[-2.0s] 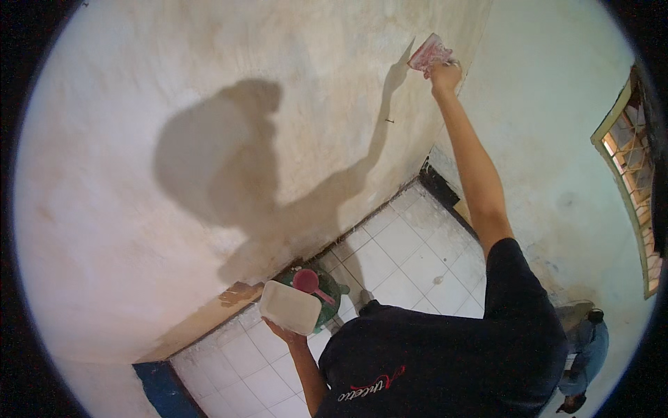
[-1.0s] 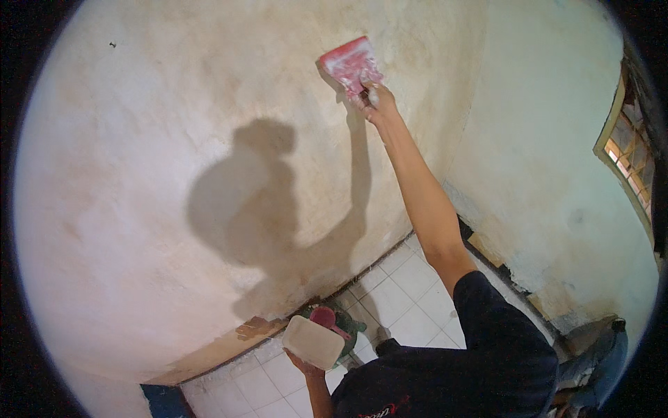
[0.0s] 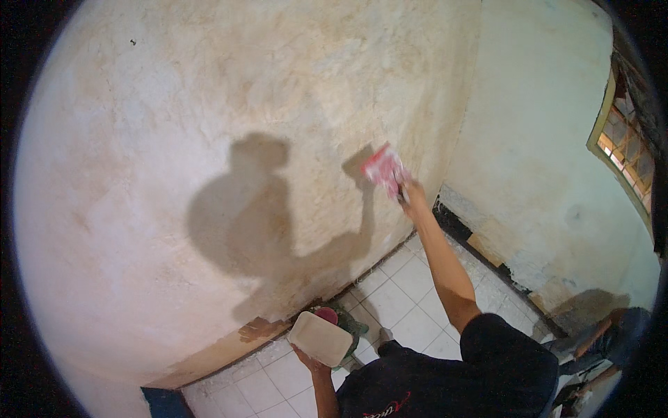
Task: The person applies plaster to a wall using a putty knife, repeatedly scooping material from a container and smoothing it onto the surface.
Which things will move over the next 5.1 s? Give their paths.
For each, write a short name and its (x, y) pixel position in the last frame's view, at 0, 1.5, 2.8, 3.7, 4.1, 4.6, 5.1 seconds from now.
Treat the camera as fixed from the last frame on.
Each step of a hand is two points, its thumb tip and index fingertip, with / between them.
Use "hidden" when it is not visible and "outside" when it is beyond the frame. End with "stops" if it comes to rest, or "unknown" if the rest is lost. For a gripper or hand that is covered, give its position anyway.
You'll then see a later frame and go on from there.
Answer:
red putty knife: (386, 170) (355, 160) (333, 164) (329, 172) (357, 146) (367, 151) (360, 148)
white rectangular plaster container: (320, 339) (353, 166) (329, 157) (327, 154) (349, 147) (361, 154) (361, 153)
left hand: (290, 344)/(302, 326) (313, 178)/(330, 160) (290, 176)/(308, 154) (283, 180)/(296, 151) (302, 158)/(323, 135) (322, 142)/(346, 130) (321, 140)/(345, 131)
right hand: (400, 176)/(397, 177) (352, 183)/(350, 158) (344, 187)/(334, 164) (348, 187)/(336, 173) (366, 153)/(362, 139) (379, 148)/(379, 149) (369, 150)/(371, 152)

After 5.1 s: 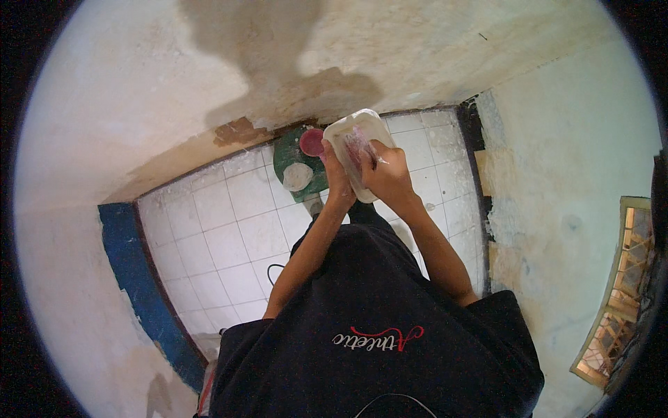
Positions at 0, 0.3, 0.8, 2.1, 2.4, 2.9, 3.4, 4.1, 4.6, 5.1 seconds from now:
red putty knife: (358, 148) (358, 148) (359, 150) (360, 150) (377, 127) (349, 117) (335, 123) (349, 129) (365, 141) (367, 150)
right hand: (367, 151)/(369, 152) (364, 153)/(368, 156) (363, 157)/(367, 159) (367, 152)/(370, 154) (379, 133)/(379, 126) (363, 123)/(359, 116) (351, 127)/(343, 118) (366, 134)/(360, 124) (374, 144)/(380, 141) (379, 143)/(377, 141)

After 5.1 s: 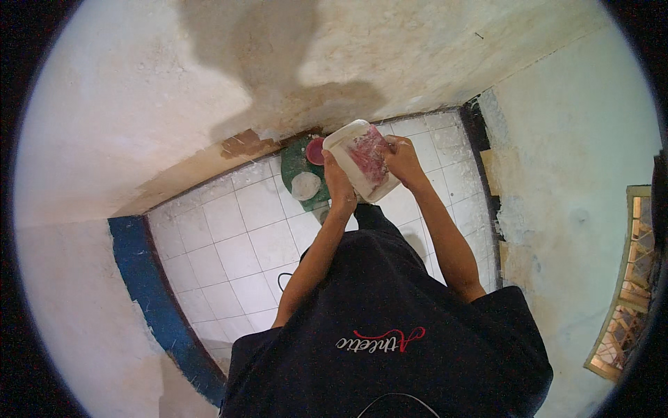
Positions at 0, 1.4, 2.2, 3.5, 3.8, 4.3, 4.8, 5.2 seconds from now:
red putty knife: (368, 156) (371, 123) (382, 49) (388, 47) (402, 22) (398, 93) (405, 70) (422, 18)
white rectangular plaster container: (360, 160) (344, 116) (310, 158) (287, 192) (289, 193) (283, 192) (290, 187) (294, 183)
left hand: (323, 153)/(342, 142) (309, 111)/(331, 98) (282, 158)/(296, 146) (256, 198)/(270, 179) (262, 195)/(274, 177) (257, 195)/(270, 178) (262, 191)/(273, 175) (261, 187)/(277, 169)
right hand: (380, 148)/(378, 146) (385, 130)/(380, 122) (401, 37)/(390, 37) (414, 38)/(404, 39) (428, 16)/(413, 12) (416, 88)/(405, 84) (425, 64)/(413, 63) (449, 12)/(436, 9)

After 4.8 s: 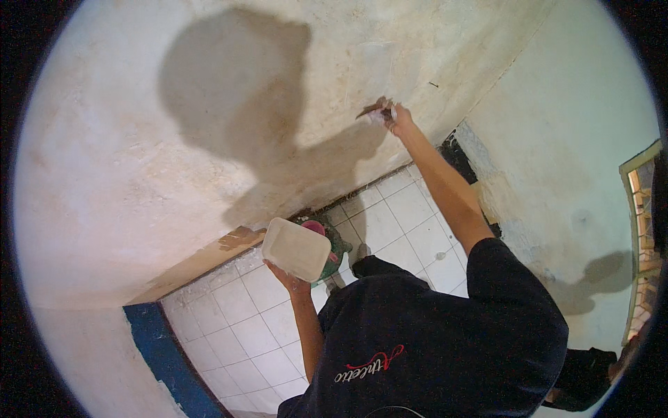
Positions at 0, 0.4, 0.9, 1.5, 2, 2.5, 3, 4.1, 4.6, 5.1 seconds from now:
red putty knife: (377, 113) (382, 50) (387, 126) (357, 152) (357, 108) (376, 140) (355, 152) (350, 20) outside (369, 121)
white rectangular plaster container: (296, 250) (299, 246) (300, 248) (299, 251) (302, 240) (307, 238) (306, 252) (309, 247) (300, 256) (284, 272)
left hand: (267, 259)/(275, 241) (265, 255)/(278, 235) (268, 254)/(278, 237) (270, 263)/(278, 244) (270, 249)/(281, 231) (275, 247)/(287, 226) (277, 267)/(282, 248) (276, 253)/(290, 235) (266, 258)/(286, 238) (254, 273)/(268, 256)
right hand: (392, 101)/(382, 104) (401, 36)/(391, 38) (402, 123)/(391, 117) (366, 142)/(360, 143) (369, 90)/(363, 96) (387, 134)/(377, 135) (361, 143)/(357, 145) outside/(364, 3) outside (380, 107)/(365, 109)

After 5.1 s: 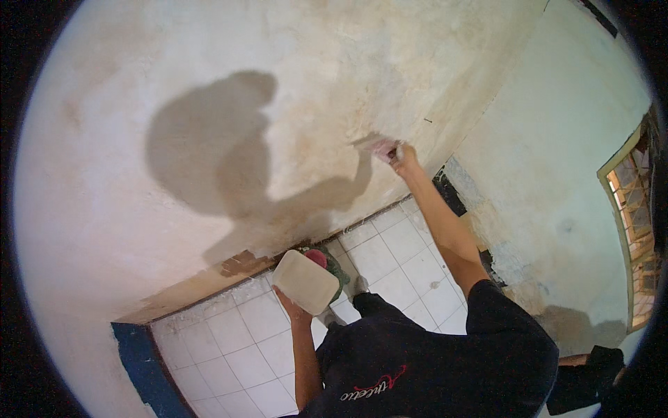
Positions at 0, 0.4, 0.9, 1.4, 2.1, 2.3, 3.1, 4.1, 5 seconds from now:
red putty knife: (386, 150) (363, 85) (428, 53) (413, 75) (459, 16) (407, 23) (387, 44) (371, 36) (391, 223)
white rectangular plaster container: (306, 282) (299, 288) (308, 286) (305, 271) (317, 260) (309, 265) (314, 268) (319, 273) (384, 229)
left hand: (277, 282)/(290, 267) (270, 291)/(279, 273) (288, 283)/(301, 264) (275, 276)/(288, 258) (287, 259)/(304, 243) (282, 261)/(299, 246) (282, 267)/(298, 252) (286, 272)/(303, 258) (354, 224)/(371, 214)
right hand: (396, 139)/(384, 140) (386, 68)/(377, 71) (440, 46)/(424, 43) (425, 57)/(418, 57) (456, 22)/(457, 27) (392, 39)/(398, 42) (395, 59)/(398, 59) (359, 62)/(360, 48) (405, 217)/(404, 211)

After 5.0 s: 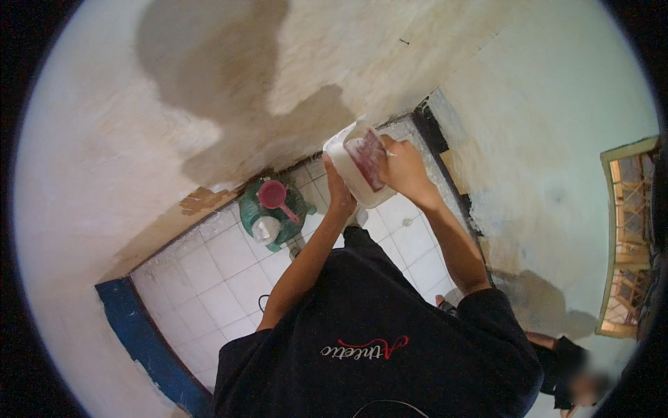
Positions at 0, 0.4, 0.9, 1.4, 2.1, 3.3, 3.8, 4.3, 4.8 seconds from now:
red putty knife: (367, 159) (410, 130) (429, 114) (424, 93) (417, 107) (440, 36) (459, 15) (435, 59) (464, 13)
white rectangular plaster container: (359, 164) (395, 133) (418, 119) (414, 103) (415, 104) (411, 99) (392, 112) (377, 118) (389, 119)
left hand: (321, 156)/(345, 144) (367, 129)/(380, 121) (392, 119)/(396, 114) (388, 98)/(399, 95) (391, 90)/(402, 95) (387, 84)/(397, 85) (365, 100)/(377, 100) (351, 108)/(359, 107) (359, 106)/(372, 105)
right hand: (387, 154)/(386, 145) (418, 133)/(415, 120) (428, 128)/(428, 111) (430, 101)/(426, 92) (426, 98)/(426, 97) (456, 28)/(446, 27) (473, 9)/(465, 9) (449, 52)/(440, 52) (485, 5)/(476, 6)

